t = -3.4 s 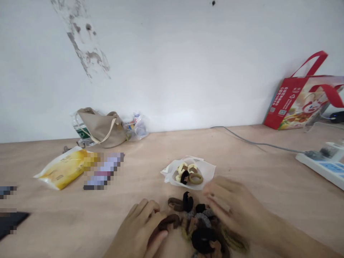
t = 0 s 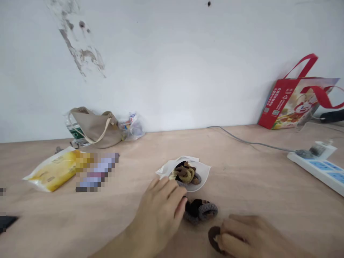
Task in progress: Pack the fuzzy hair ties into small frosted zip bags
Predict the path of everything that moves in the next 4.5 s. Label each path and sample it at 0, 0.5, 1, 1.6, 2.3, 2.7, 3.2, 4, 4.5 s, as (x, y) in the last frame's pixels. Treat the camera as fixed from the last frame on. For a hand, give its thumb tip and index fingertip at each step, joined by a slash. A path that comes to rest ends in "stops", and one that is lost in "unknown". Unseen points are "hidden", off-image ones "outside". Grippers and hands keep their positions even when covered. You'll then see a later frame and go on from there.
frosted zip bag: (185, 173) (185, 173) (185, 173) (185, 173) (182, 170) (183, 171) (173, 199) (190, 215) (192, 220)
dark brown fuzzy hair tie: (216, 239) (192, 172) hidden hidden hidden hidden hidden hidden hidden
black fuzzy hair tie: (191, 206) (191, 206) (191, 206) (194, 201) (175, 166) hidden hidden hidden hidden
black fuzzy hair tie: (196, 204) (196, 204) (196, 204) (216, 206) (187, 164) hidden hidden hidden hidden
gray fuzzy hair tie: (207, 211) (207, 213) (185, 172) hidden hidden hidden hidden hidden hidden
gray fuzzy hair tie: (191, 217) (191, 229) (186, 199) (183, 179) hidden hidden hidden hidden hidden
left hand: (183, 194)/(187, 196) (184, 220)/(186, 225) (187, 209)/(195, 202) (188, 210)/(195, 211) (173, 176)/(170, 168) (162, 165)/(161, 172) (164, 178)/(151, 176) (159, 191)/(167, 177) (198, 225)/(192, 186)
right hand: (221, 248)/(222, 252) (223, 217)/(210, 220) (205, 179)/(200, 177) (224, 210)/(212, 209) (194, 174)/(197, 169) (209, 158)/(208, 163) (169, 179)/(165, 175) (216, 200)/(204, 185) (191, 245)/(188, 190)

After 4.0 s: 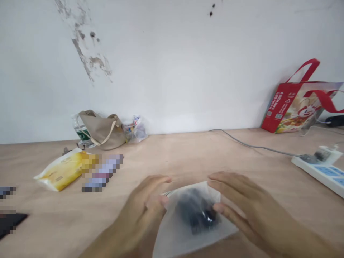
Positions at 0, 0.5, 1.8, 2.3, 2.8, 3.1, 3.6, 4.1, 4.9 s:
frosted zip bag: (192, 217) (194, 224) (196, 224) (194, 220) (175, 190) (175, 187) (188, 182) stops
left hand: (163, 194)/(170, 181) (200, 230)/(194, 190) (204, 251)/(194, 192) (194, 235)/(187, 187) (202, 209)/(204, 208) (210, 201)/(211, 201) (177, 193)/(182, 196) (173, 190)/(173, 193) (177, 168)/(182, 164)
right hand: (218, 203)/(207, 189) (194, 250)/(190, 194) (197, 249)/(193, 196) (198, 244)/(191, 196) (209, 200)/(202, 189) (212, 192)/(208, 185) (219, 189)/(223, 177) (221, 188)/(223, 177) (207, 194)/(201, 182)

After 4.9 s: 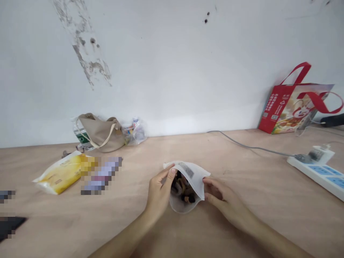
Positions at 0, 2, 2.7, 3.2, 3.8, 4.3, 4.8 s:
frosted zip bag: (187, 185) (185, 182) (169, 156) (178, 154) (178, 162) (175, 166) (176, 168)
left hand: (175, 169)/(180, 165) (173, 183)/(174, 178) (164, 170)/(162, 173) (172, 164)/(169, 171) (167, 174)/(165, 181) (159, 169)/(162, 180) (170, 184)/(162, 187)
right hand: (205, 194)/(199, 182) (209, 189)/(200, 180) (200, 192)/(196, 175) (192, 173)/(185, 172) (203, 180)/(199, 175) (199, 185)/(193, 175) (199, 184)/(194, 175)

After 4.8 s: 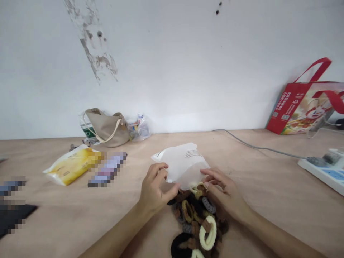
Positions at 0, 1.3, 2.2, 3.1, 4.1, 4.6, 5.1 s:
left hand: (175, 181)/(167, 184) (164, 171)/(167, 172) (170, 177)/(179, 174) stops
right hand: (205, 183)/(200, 173) (200, 191)/(195, 188) (200, 193)/(197, 194) (201, 189)/(200, 195) stops

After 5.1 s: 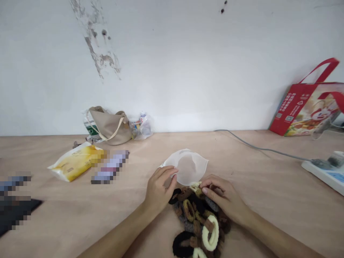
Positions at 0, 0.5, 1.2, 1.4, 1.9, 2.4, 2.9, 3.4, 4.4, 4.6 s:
olive fuzzy hair tie: (198, 190) (205, 182) (188, 170) (188, 170) (188, 170) (188, 170) (188, 170) (188, 170) (188, 170) hidden
gray fuzzy hair tie: (212, 204) (212, 204) (209, 202) (192, 171) (177, 170) (177, 170) hidden hidden hidden hidden
cream fuzzy hair tie: (196, 186) (196, 186) (196, 186) (196, 186) (197, 189) (202, 185) (181, 172) (181, 172) (181, 172) hidden
cream fuzzy hair tie: hidden hidden hidden hidden hidden hidden (204, 186) (211, 198) (182, 164) hidden
black fuzzy hair tie: hidden hidden hidden hidden hidden hidden (210, 208) (210, 208) (215, 199) (183, 170)
left hand: (174, 175)/(180, 173) (174, 176)/(181, 169) (171, 174)/(179, 166) (172, 175)/(180, 166) (171, 175)/(178, 166) (170, 175)/(178, 166) stops
right hand: (203, 189)/(201, 193) (211, 180)/(207, 183) (208, 206)/(203, 206) (210, 186)/(203, 178) (205, 194)/(195, 192) (212, 194)/(205, 198) (210, 187)/(205, 188) (218, 199)/(215, 201) (221, 203)/(212, 203) (212, 195)/(199, 179)

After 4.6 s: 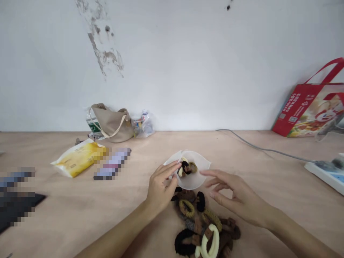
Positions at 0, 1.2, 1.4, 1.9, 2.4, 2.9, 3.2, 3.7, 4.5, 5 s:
olive fuzzy hair tie: (212, 219) (210, 219) (212, 224) (194, 163) (189, 166) stops
olive fuzzy hair tie: (187, 209) (187, 209) (187, 209) (187, 209) (184, 207) (186, 172) stops
brown fuzzy hair tie: (187, 195) (187, 195) (187, 195) (187, 195) (187, 195) (187, 195) (187, 195) (187, 194) (185, 178) (185, 178)
black fuzzy hair tie: hidden hidden hidden hidden hidden hidden hidden (178, 189) (178, 189) (195, 196)
left hand: (174, 174)/(183, 165) (174, 175)/(184, 166) (174, 174)/(184, 166) (174, 174)/(184, 167) (174, 175)/(184, 166) (175, 175)/(185, 167) (175, 175)/(185, 167) (174, 174)/(182, 164) (171, 171)/(179, 159) (171, 171)/(179, 160)
right hand: (214, 193)/(201, 177) (215, 214)/(205, 213) (215, 214)/(211, 211) (208, 181)/(215, 183) (195, 239)/(185, 228) (202, 203)/(191, 185) (198, 226)/(185, 218) (199, 216)/(187, 208) (193, 212)/(179, 204) (206, 212)/(198, 221)

